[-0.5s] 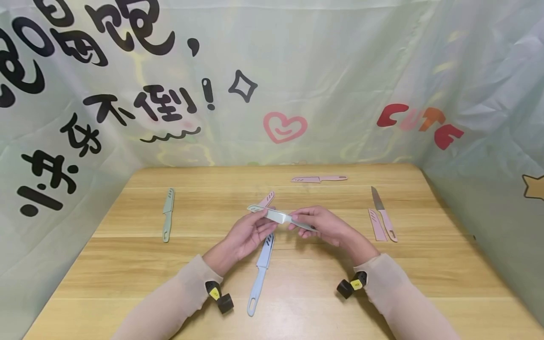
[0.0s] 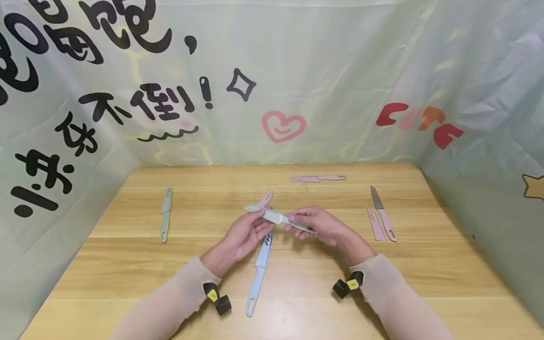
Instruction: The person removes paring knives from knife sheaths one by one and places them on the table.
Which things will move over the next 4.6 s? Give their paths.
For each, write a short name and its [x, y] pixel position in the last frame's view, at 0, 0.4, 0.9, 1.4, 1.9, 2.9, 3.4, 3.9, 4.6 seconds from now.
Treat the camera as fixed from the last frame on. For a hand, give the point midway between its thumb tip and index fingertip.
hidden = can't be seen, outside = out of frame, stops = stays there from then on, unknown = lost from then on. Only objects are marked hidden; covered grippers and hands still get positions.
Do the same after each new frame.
right hand: [292, 220] [292, 222] [291, 223] [292, 224] [294, 225] [297, 228] [298, 231] stops

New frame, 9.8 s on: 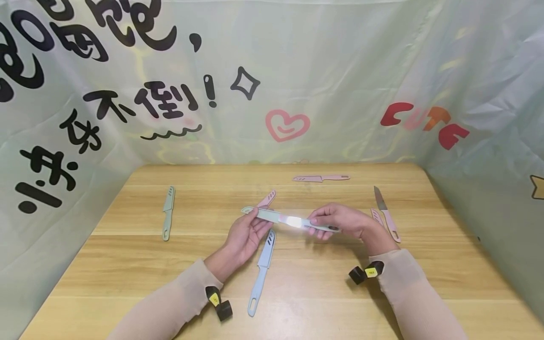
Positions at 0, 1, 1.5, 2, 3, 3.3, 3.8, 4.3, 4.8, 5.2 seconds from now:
green-handled paring knife: [307, 223] [308, 223] [309, 222] [310, 221] [312, 220] [314, 219] [315, 217] [316, 213] [328, 210] [331, 209]
green knife sheath: [261, 213] [260, 212] [259, 211] [258, 210] [256, 208] [255, 208] [253, 205] [252, 206] [256, 203] [260, 200]
right hand: [314, 226] [315, 225] [317, 225] [319, 225] [322, 223] [323, 223] [326, 221] [328, 217] [335, 212] [338, 211]

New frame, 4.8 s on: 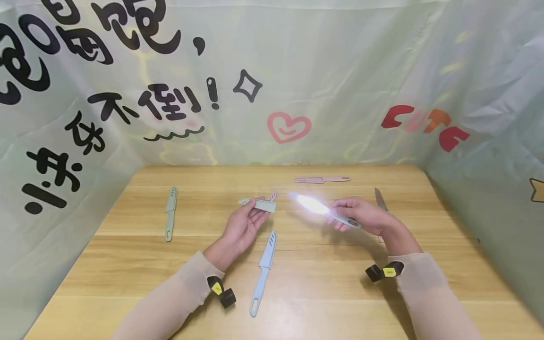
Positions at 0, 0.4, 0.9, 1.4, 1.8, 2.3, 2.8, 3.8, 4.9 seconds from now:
green-handled paring knife: [329, 212] [333, 210] [334, 208] [336, 208] [337, 208] [338, 207] [338, 207] [340, 207] [343, 205]
green knife sheath: [258, 204] [262, 201] [266, 199] [271, 197] [276, 196] [283, 198] [288, 198] [301, 201] [308, 199]
left hand: [261, 200] [265, 197] [269, 195] [275, 192] [279, 192] [288, 194] [293, 195] [308, 197] [312, 196]
right hand: [336, 214] [340, 213] [342, 212] [344, 212] [345, 212] [346, 212] stops

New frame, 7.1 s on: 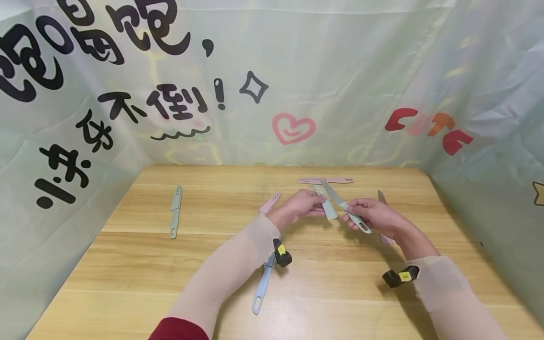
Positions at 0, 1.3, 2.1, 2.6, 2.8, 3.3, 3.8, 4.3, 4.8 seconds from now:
green-handled paring knife: [347, 207] [357, 207] [364, 211] [365, 214] stops
green knife sheath: [326, 203] [337, 210] [347, 211] [351, 217] [352, 219] [355, 219] stops
left hand: [332, 201] [345, 209] [354, 209] [358, 215] [358, 217] [361, 218] [363, 218] [361, 219] [358, 221]
right hand: [352, 211] [364, 212] [370, 215] [371, 217] [372, 219] [375, 216] [377, 218] [377, 220] [377, 215]

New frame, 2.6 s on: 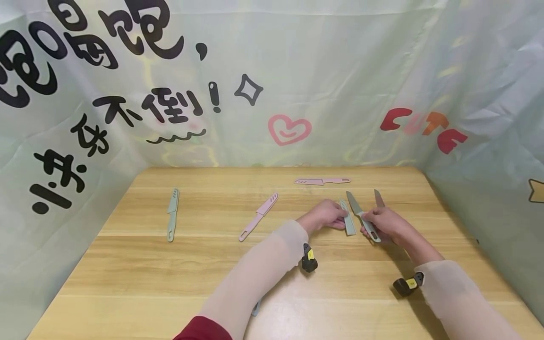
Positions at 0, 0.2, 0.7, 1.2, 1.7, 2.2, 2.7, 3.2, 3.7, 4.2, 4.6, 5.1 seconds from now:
left hand: [354, 217] [355, 219] [357, 220] [360, 221] [358, 221] [355, 224] [344, 210] [336, 200] [326, 187] [321, 182] [319, 180] [314, 181]
right hand: [368, 219] [369, 221] [371, 218] [374, 220] [374, 222] [374, 218] [362, 207] [357, 198] [350, 189] [348, 184] stops

